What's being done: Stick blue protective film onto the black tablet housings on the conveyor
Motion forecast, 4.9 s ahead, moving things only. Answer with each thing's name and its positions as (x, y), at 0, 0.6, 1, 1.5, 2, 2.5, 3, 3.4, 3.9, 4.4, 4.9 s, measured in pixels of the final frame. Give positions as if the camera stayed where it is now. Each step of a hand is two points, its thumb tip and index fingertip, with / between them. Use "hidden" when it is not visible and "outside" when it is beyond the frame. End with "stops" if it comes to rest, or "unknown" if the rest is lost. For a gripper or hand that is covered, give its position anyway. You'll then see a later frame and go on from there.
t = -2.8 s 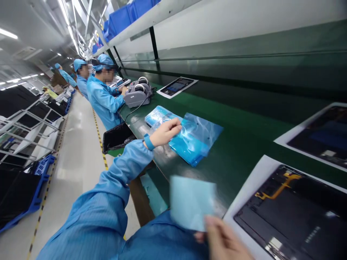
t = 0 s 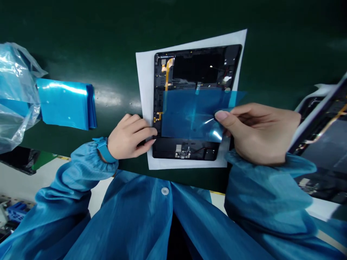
black tablet housing: (194, 103) (194, 103) (195, 103) (195, 103) (195, 102) (194, 105) (192, 106) (190, 107) (189, 107) (187, 109) (187, 109)
blue protective film: (196, 114) (195, 114) (196, 115) (196, 115) (196, 115) (194, 115) (192, 113) (192, 113) (187, 113) (194, 111) (187, 113)
left hand: (153, 139)/(155, 134) (153, 139)/(156, 134) (152, 140)/(155, 134) (153, 139)/(156, 134) (153, 139)/(155, 133) (153, 139)/(155, 134) (153, 138)/(155, 134) (152, 138)/(155, 133) (165, 123)/(172, 118) (175, 118)/(197, 114) (160, 118)/(169, 81)
right hand: (214, 112)/(219, 116) (212, 114)/(217, 117) (213, 114)/(218, 117) (212, 114)/(217, 118) (213, 114)/(218, 118) (212, 115)/(217, 116) (209, 115)/(214, 116) (208, 116)/(212, 116) (206, 117)/(209, 114) (238, 110)/(235, 107) (180, 131)/(176, 115)

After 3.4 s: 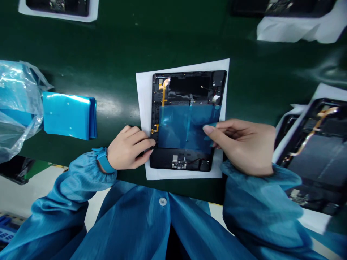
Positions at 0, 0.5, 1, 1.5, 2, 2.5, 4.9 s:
blue protective film: (188, 127) (183, 126) (188, 124) (184, 127) (184, 124) (183, 125) outside
white liner sheet: (298, 30) (298, 30) (298, 30) (298, 30) (298, 30) (298, 30) outside
left hand: (151, 149)/(154, 144) (163, 135)/(169, 130) (172, 130)/(193, 127) (159, 130)/(166, 97) (153, 144)/(159, 97) (154, 145)/(161, 97) outside
right hand: (202, 129)/(207, 130) (200, 131)/(204, 127) (229, 126)/(226, 122) (177, 143)/(173, 128) (159, 159)/(161, 125) (165, 170)/(166, 138) outside

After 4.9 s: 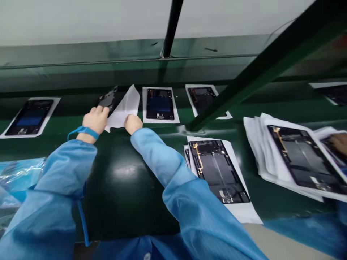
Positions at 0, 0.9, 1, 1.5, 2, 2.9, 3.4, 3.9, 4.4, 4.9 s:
black tablet housing: (107, 100) (119, 169) (120, 166) (147, 170) (145, 169) (145, 169) (145, 169) (145, 169) (145, 169) (150, 163)
white liner sheet: (125, 108) (155, 159) (158, 160) (166, 166) (164, 164) (160, 151) stops
blue protective film: hidden hidden hidden (67, 189) (71, 189) (68, 208) (65, 226) (113, 236) (132, 220) (147, 167)
pale blue backing sheet: hidden hidden hidden hidden hidden (125, 203) (91, 250) hidden hidden hidden
left hand: (104, 115)/(107, 115) (138, 192)/(139, 193) (141, 196)/(141, 197) (140, 193)/(135, 187) (79, 185)/(74, 188) unknown
right hand: (121, 117)/(123, 121) (164, 185)/(166, 184) (166, 187)/(168, 185) (171, 192)/(173, 189) (163, 199)/(164, 195) (136, 224)/(141, 220) outside/(89, 255) (131, 239)/(123, 245) (150, 210)/(150, 211) (157, 165)/(163, 164)

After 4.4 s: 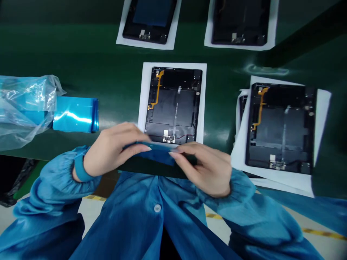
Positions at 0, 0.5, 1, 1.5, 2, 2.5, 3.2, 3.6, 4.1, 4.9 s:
black tablet housing: (173, 107) (175, 107) (168, 113) (169, 113) (168, 112) (168, 112) (166, 114) (166, 112) (169, 113) (169, 113)
blue protective film: (158, 152) (176, 105) (170, 115) (170, 116) (171, 116) (170, 117) (169, 117) (168, 116) (171, 111) (165, 111)
left hand: (144, 137)/(145, 135) (144, 130)/(140, 134) (140, 133)/(143, 131) (142, 132)/(144, 132) (142, 132)/(144, 130) (142, 133)/(144, 130) (142, 133)/(144, 130) (142, 132)/(146, 127) (169, 119)/(183, 117) (153, 137)/(151, 93)
right hand: (175, 151)/(175, 152) (190, 106)/(198, 107) (183, 113)/(190, 115) (183, 114)/(190, 116) (184, 117)/(189, 115) (184, 116)/(189, 116) (183, 116)/(188, 117) (182, 116)/(187, 112) (194, 103)/(196, 105) (155, 132)/(154, 110)

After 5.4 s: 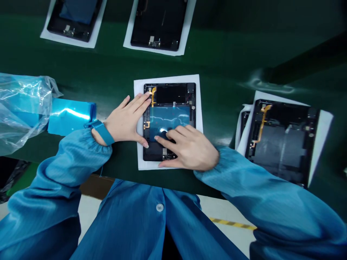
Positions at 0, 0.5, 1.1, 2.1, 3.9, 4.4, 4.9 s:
black tablet housing: (170, 122) (170, 122) (169, 127) outside (162, 52) stops
white liner sheet: (199, 112) (199, 112) (197, 118) outside (198, 55) stops
blue protective film: (170, 124) (172, 124) (173, 126) outside (163, 51) stops
black tablet housing: (159, 22) (159, 22) (159, 22) outside (154, 126) stops
white liner sheet: (129, 25) (129, 25) (129, 25) outside (130, 115) stops
blue protective film: hidden hidden hidden hidden (108, 158) (87, 145) (67, 132)
left hand: (150, 146)/(152, 99) (147, 146)/(149, 98) (163, 81)/(161, 82) (104, 3)/(95, 1) (107, 160)/(102, 163) unknown
right hand: (159, 163)/(158, 135) (182, 155)/(185, 132) (195, 125)/(200, 111) (204, 44)/(206, 38) (100, 180)/(112, 154) (126, 190)/(132, 187) unknown

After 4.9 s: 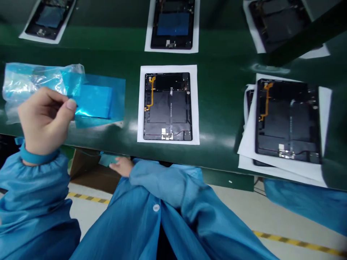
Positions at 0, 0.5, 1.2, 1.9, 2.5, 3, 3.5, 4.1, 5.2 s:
black tablet housing: (168, 106) (168, 106) (168, 106) (175, 106) (174, 105) (174, 105) (172, 106) (172, 105) (168, 107)
blue protective film: (98, 100) (145, 139) (170, 112) (176, 110) (177, 111) (177, 111) (175, 111) (174, 111) (168, 108)
left hand: (83, 108)/(71, 107) (153, 159)/(155, 151) (148, 107)/(148, 98) (150, 134)/(147, 130) (151, 133)/(148, 130) (151, 133)/(148, 130) (150, 134)/(148, 130) (150, 134)/(150, 128) (147, 123)/(149, 91)

